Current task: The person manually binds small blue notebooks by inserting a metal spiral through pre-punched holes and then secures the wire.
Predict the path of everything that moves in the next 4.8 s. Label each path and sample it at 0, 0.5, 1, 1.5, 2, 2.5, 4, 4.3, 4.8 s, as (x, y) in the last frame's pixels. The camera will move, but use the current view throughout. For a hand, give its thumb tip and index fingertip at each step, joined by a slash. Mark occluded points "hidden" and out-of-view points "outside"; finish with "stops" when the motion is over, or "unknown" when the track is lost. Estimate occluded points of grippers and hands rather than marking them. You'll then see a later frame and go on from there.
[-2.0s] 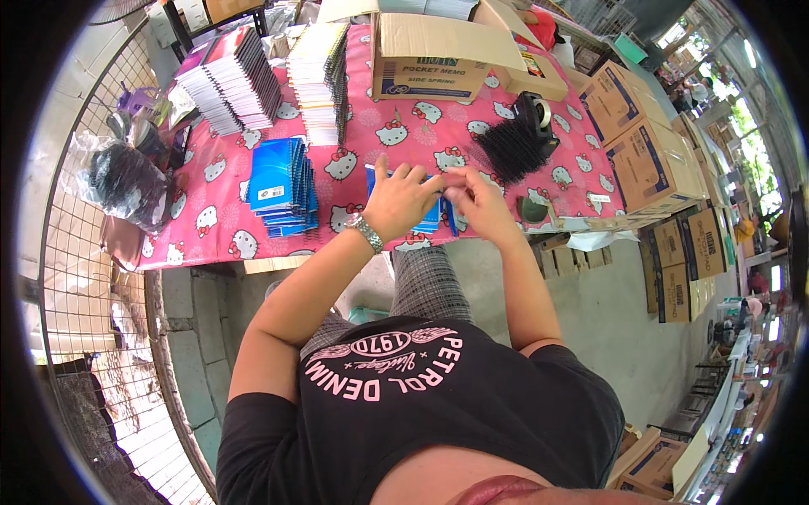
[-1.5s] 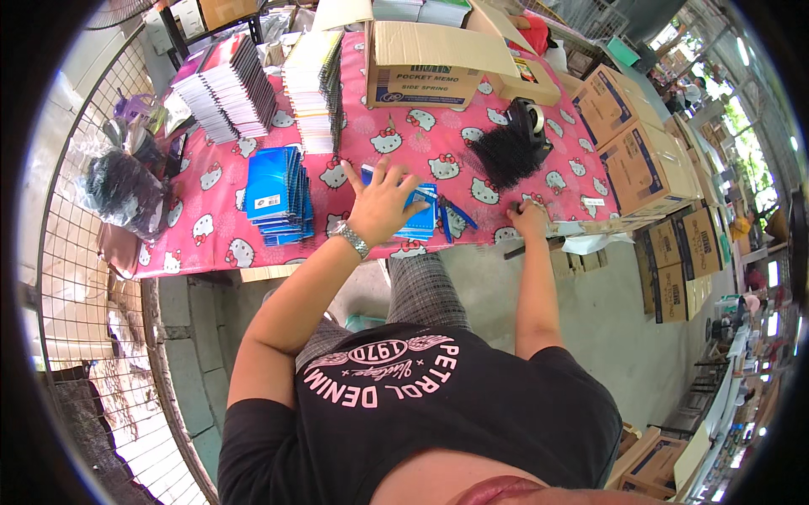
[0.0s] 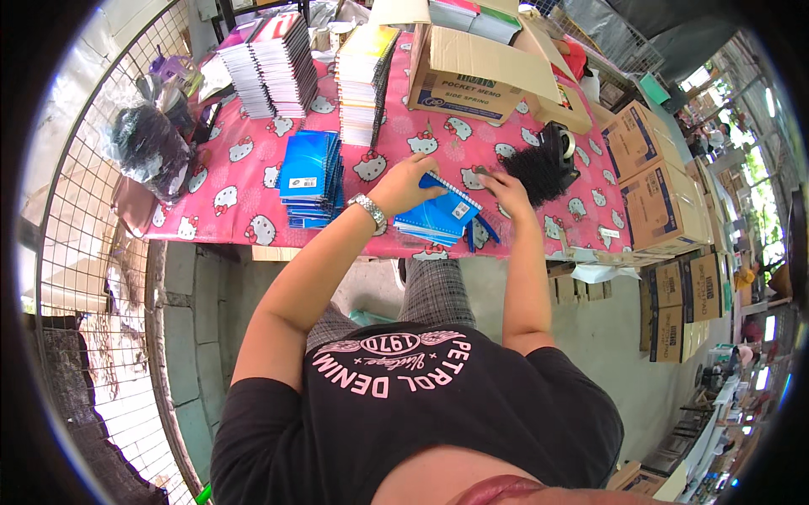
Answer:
small blue notebook: (441, 206) (443, 202) (440, 198) (442, 192) (299, 150) (305, 159) stops
small blue notebook: hidden hidden hidden hidden (432, 206) (448, 173) (431, 207) (437, 206) (437, 203)
blue-handled pliers: (478, 229) (470, 225) (490, 210) (432, 216) (474, 213) stops
dark green pad: (484, 174) (512, 231) stops
black spiral wire: hidden hidden hidden hidden hidden hidden hidden (531, 174) (489, 238)
left hand: (440, 191)/(435, 172) (430, 176)/(426, 163) (424, 188)/(417, 175) (414, 187)/(417, 176) (282, 157)/(272, 151) (405, 200)/(400, 178) (424, 230)/(429, 220) (428, 229)/(434, 218) (434, 197)/(444, 186)
right hand: (479, 184)/(483, 181) (461, 233)/(479, 215) (482, 217)/(502, 191) (432, 230)/(435, 199) (472, 204)/(477, 199) (506, 189)/(508, 183) (501, 187)/(506, 183) (530, 177)/(530, 170) (505, 215)/(496, 202)

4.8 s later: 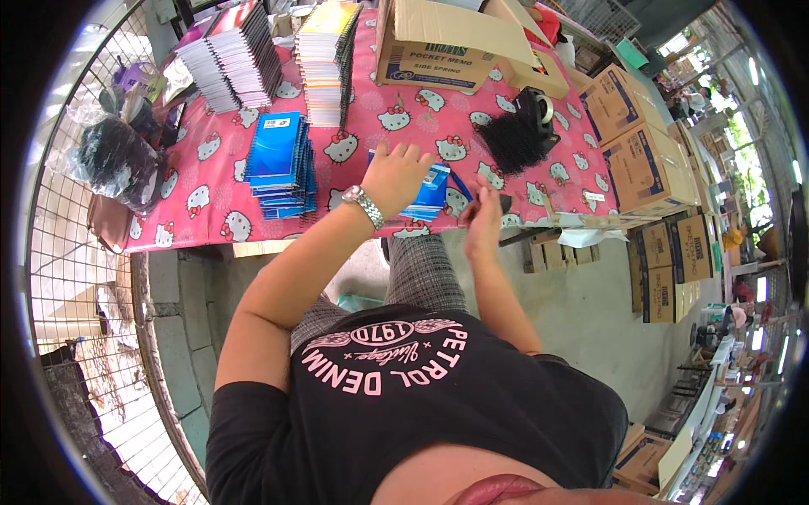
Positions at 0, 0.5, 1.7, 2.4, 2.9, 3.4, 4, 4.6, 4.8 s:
dark green pad: (503, 203) (503, 203) hidden (463, 167) (441, 168) (449, 150) (417, 149) (420, 156) (511, 157)
black spiral wire: (473, 210) (462, 184) (437, 165) (423, 170) (425, 169) (423, 164) (423, 165) (421, 164) (421, 155)
left hand: (412, 172)/(422, 160) (421, 179)/(426, 170) (436, 188)/(434, 175) (427, 190)/(417, 169) (429, 188)/(421, 164) (417, 174)/(410, 153) (408, 169)/(404, 149) (409, 172)/(397, 147) (405, 160)/(396, 143)
right hand: (487, 185)/(477, 173) (454, 180)/(451, 163) (461, 180)/(463, 168) (468, 182)/(446, 167) (470, 179)/(447, 157) (459, 171)/(435, 152) (439, 158)/(422, 148) (447, 166)/(440, 155) (506, 173)/(510, 166)

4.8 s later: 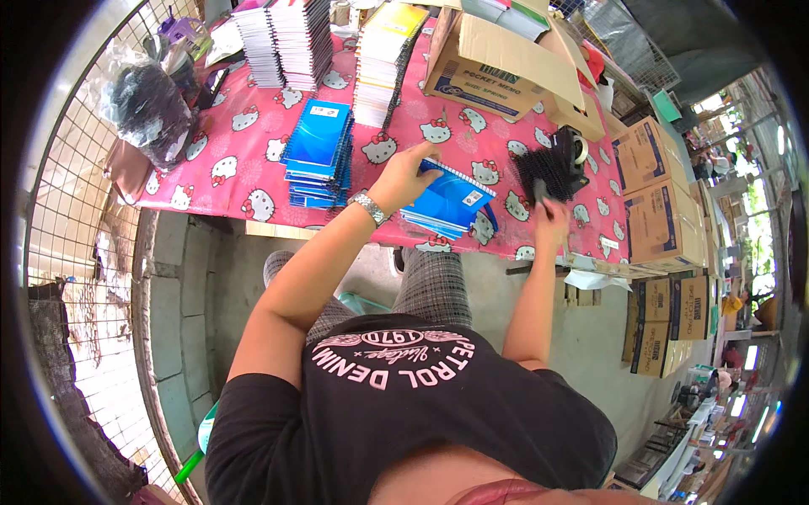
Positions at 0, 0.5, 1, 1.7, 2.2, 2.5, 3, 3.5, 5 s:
small blue notebook: (451, 193) (453, 186) (455, 185) (447, 159) (322, 132) stops
blue-handled pliers: (488, 216) (482, 208) (486, 210) (448, 213) (482, 211) (490, 215) stops
dark green pad: (541, 192) (543, 230) stops
black spiral wire: (460, 174) (462, 161) (461, 160) (450, 153) hidden hidden hidden hidden hidden
left hand: (444, 176)/(438, 157) (436, 167)/(432, 156) (439, 167)/(431, 156) (418, 157)/(422, 143) (335, 114)/(341, 95) (436, 208)/(443, 169) (431, 233)/(455, 185) (374, 230)/(396, 205) (412, 250)/(405, 202)
right hand: (533, 207)/(538, 201) (470, 222)/(490, 204) (482, 228)/(492, 196) (459, 218)/(450, 198) (494, 213)/(504, 198) (561, 199)/(571, 196) (548, 230)/(566, 232) (605, 137)/(609, 135) (561, 218)/(563, 211)

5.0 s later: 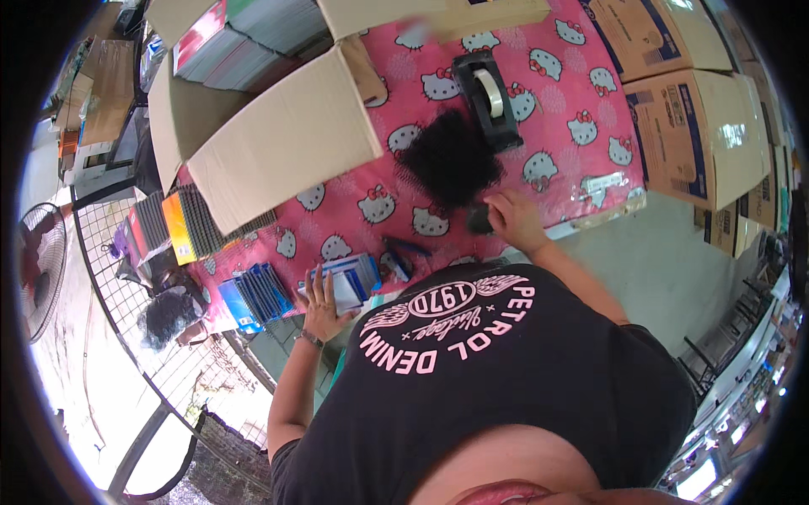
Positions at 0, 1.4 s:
left hand: (354, 310)/(330, 273) (391, 254)/(378, 230)
right hand: (497, 204)/(497, 194) (537, 292)/(539, 283)

